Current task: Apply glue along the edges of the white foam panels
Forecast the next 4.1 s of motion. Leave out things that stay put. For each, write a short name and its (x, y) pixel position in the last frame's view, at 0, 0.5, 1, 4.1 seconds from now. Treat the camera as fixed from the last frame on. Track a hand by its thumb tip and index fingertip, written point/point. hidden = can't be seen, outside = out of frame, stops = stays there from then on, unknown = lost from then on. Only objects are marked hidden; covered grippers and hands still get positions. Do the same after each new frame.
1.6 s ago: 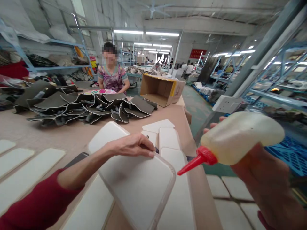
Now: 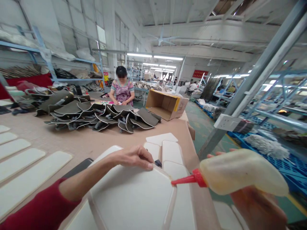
glue bottle with red nozzle: (231, 172) (234, 177) (231, 177) (269, 201)
white foam panel: (130, 195) (130, 196) (128, 198) (149, 188)
left hand: (156, 170)/(150, 174) (152, 165)/(142, 168) (150, 160)/(145, 166) (141, 151)/(136, 159)

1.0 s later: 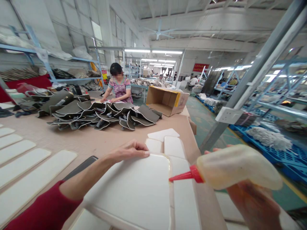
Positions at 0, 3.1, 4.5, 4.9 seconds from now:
glue bottle with red nozzle: (232, 167) (270, 189) (240, 177) (238, 175)
white foam panel: (132, 190) (152, 181) (158, 189) (158, 188)
left hand: (152, 154)/(147, 160) (142, 146)/(138, 154) (144, 187)/(142, 168) (142, 187)/(142, 167)
right hand: (234, 175)/(233, 149) (282, 192)/(276, 176) (248, 180)/(250, 176) (245, 178)/(247, 169)

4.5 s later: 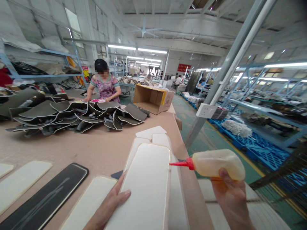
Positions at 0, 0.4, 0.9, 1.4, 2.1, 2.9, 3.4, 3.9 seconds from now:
glue bottle with red nozzle: (214, 164) (213, 163) (212, 168) (213, 173) (212, 175) (210, 180) (210, 182) (209, 185)
white foam panel: (145, 188) (145, 188) (142, 189) (139, 190) (136, 192) (134, 191) (134, 188) (133, 186)
left hand: (130, 189)/(129, 170) (128, 189)/(129, 169) (127, 185)/(128, 167) (128, 182)/(131, 163) (130, 176)/(131, 158) (129, 169)/(132, 155) (129, 166)/(131, 153) (128, 164)/(130, 153)
right hand: (220, 166)/(221, 162) (218, 165)/(219, 157) (216, 170)/(216, 163) (212, 179)/(217, 160) (212, 182)/(216, 164) (208, 186)/(211, 165) (207, 192)/(212, 169) (212, 189)/(209, 170)

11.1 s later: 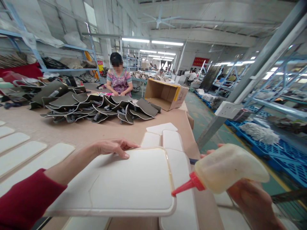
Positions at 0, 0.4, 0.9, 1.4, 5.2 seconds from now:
glue bottle with red nozzle: (227, 168) (227, 168) (232, 173) (232, 173) (230, 157)
white foam panel: (120, 183) (119, 179) (125, 177) (130, 174) (132, 165)
left hand: (130, 160)/(145, 153) (127, 158)/(142, 150) (128, 157)/(140, 147) (132, 158)/(141, 146) (135, 143)/(135, 135)
right hand: (228, 175)/(220, 146) (228, 174)/(222, 148) (233, 179)/(238, 163) (229, 174)/(246, 166) (229, 160)/(230, 147)

